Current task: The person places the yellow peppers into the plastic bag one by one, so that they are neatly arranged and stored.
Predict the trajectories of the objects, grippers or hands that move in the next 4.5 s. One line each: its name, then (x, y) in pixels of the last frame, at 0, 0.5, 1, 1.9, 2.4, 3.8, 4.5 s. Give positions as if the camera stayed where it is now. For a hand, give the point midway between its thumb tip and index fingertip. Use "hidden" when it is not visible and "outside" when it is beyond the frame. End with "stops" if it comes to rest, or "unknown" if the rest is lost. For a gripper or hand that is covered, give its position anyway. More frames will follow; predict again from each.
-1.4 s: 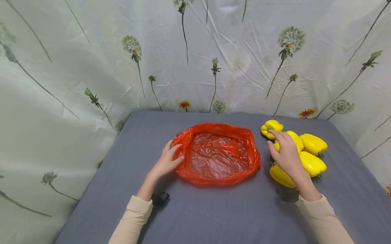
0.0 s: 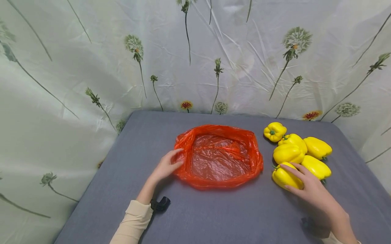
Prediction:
yellow bell pepper: (287, 176) (283, 176) (278, 172) (258, 153) (242, 148) (209, 140) (209, 140)
right hand: (282, 177) (279, 172) (278, 167) (263, 148) (246, 141) (211, 133) (210, 133)

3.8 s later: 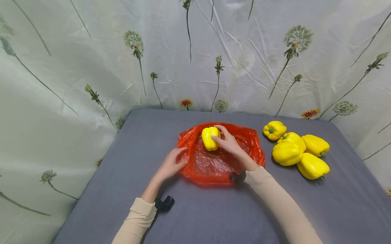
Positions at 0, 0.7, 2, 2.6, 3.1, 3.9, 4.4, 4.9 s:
right hand: (212, 131) (210, 131) (209, 135) (210, 138) (222, 137) (254, 136) (276, 134) (292, 135)

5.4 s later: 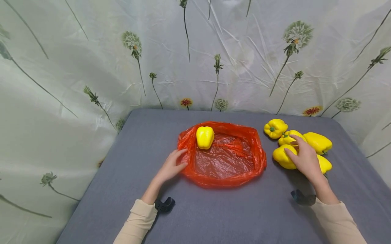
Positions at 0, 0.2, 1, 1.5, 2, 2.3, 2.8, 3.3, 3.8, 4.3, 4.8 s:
yellow bell pepper: (286, 157) (287, 158) (285, 169) (285, 168) (281, 160) (278, 156) (269, 150) (258, 146) (245, 143) (233, 142) (227, 139)
right hand: (288, 143) (286, 147) (280, 162) (281, 160) (280, 152) (278, 148) (270, 143) (260, 139) (247, 136) (235, 134) (229, 132)

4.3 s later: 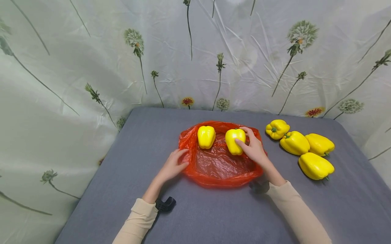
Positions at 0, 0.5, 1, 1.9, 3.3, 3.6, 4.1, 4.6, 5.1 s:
yellow bell pepper: (235, 142) (228, 139) (225, 139) stops
right hand: (237, 134) (230, 132) (226, 131) (226, 140) (237, 137) (244, 137) (267, 140) (289, 137) (297, 136)

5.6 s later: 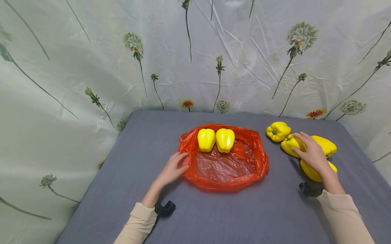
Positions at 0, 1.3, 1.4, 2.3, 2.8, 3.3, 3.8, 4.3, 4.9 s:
yellow bell pepper: (294, 145) (290, 147) (290, 147) (285, 144) (278, 141) (273, 139) (265, 138) (256, 138) (245, 147)
right hand: (292, 141) (292, 143) (292, 143) (287, 141) (283, 138) (278, 135) (270, 134) (260, 133) (249, 142)

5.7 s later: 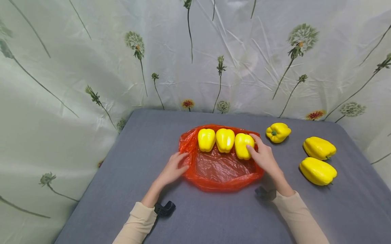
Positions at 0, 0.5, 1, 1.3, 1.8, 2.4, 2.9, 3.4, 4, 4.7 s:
right hand: (248, 140) (247, 140) (245, 146) (245, 145) (247, 145) (255, 142) (272, 137) (282, 131) (280, 132) (274, 132)

